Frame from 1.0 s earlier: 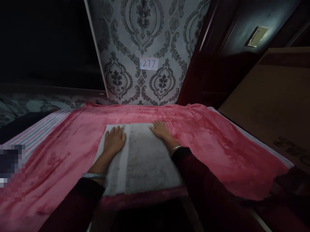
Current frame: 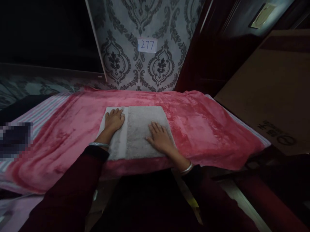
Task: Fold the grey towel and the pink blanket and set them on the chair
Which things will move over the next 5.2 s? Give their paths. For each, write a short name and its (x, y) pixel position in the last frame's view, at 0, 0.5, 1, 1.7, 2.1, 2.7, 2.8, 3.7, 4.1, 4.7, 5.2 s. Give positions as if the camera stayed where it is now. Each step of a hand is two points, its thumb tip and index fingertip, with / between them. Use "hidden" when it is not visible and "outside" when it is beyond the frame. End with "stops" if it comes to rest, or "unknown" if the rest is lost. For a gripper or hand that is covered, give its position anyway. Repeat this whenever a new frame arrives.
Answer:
left hand: (124, 115)/(122, 110) (125, 127)/(122, 118) (125, 141)/(123, 129) (124, 141)/(121, 130) (123, 142)/(121, 131) (123, 117)/(122, 111) (123, 118)/(122, 113) (124, 151)/(123, 137) (119, 162)/(122, 147) (118, 164)/(119, 149) (109, 158)/(114, 150)
right hand: (145, 137)/(149, 126) (159, 139)/(162, 128) (141, 152)/(144, 138) (136, 131)/(135, 121) (135, 129)/(136, 120) (129, 117)/(129, 111) (132, 118)/(133, 112) (139, 116)/(142, 110) (116, 121)/(118, 114) (118, 114)/(120, 109) (122, 153)/(114, 143)

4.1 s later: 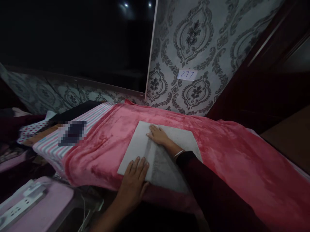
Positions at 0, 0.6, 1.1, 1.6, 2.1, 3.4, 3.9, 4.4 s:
left hand: (144, 178)/(150, 163) (143, 181)/(149, 166) (138, 172)/(143, 165) (158, 139)/(157, 130) (158, 133)/(156, 127) (146, 146)/(144, 136) (139, 139)/(137, 137) (143, 135)/(139, 135)
right hand: (146, 134)/(148, 127) (149, 127)/(151, 123) (149, 171)/(143, 156) (154, 190)/(149, 168) (162, 143)/(163, 133) (199, 164)/(202, 151) (199, 155)/(196, 156) (194, 149)/(194, 148)

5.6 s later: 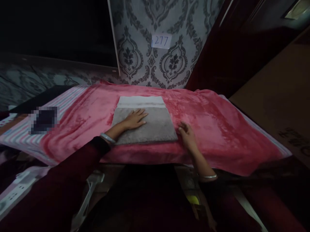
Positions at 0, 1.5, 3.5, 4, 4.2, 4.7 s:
left hand: (146, 123)/(147, 115) (118, 123)/(112, 115) (117, 101)/(118, 104) (116, 102)/(115, 106) (120, 104)/(116, 106) (138, 111)/(138, 103)
right hand: (178, 127)/(178, 123) (167, 123)/(167, 126) (160, 105)/(163, 107) (163, 106)/(163, 108) (161, 107)/(162, 106) (152, 108)/(151, 101)

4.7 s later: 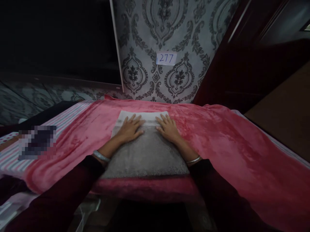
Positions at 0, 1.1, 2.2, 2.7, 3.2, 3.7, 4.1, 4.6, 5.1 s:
grey towel: (145, 143) (145, 143) (144, 141) (147, 149) (152, 156) (154, 152) (151, 154) (182, 180) outside
left hand: (141, 130)/(142, 121) (141, 172)/(145, 155) (142, 167)/(148, 164) (126, 149)/(130, 143) (118, 138)/(118, 130) (119, 139)/(116, 131) (121, 144)/(119, 132) (175, 143)/(179, 124) outside/(299, 160)
right hand: (157, 127)/(156, 119) (182, 156)/(180, 146) (152, 157)/(155, 158) (164, 170)/(169, 163) (164, 177)/(169, 163) unknown

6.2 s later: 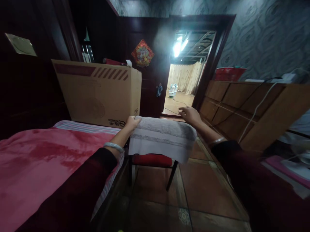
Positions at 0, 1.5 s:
left hand: (144, 119)/(139, 121) (136, 126)/(134, 122)
right hand: (179, 112)/(177, 109) (177, 128)/(175, 121)

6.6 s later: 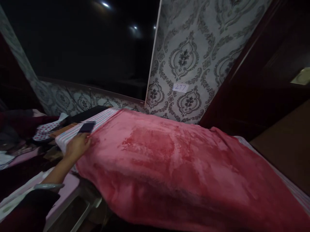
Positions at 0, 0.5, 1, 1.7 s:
pink blanket: (170, 164) (162, 152) (167, 149) (176, 140)
left hand: (91, 138)/(90, 136) (149, 133)/(149, 127) unknown

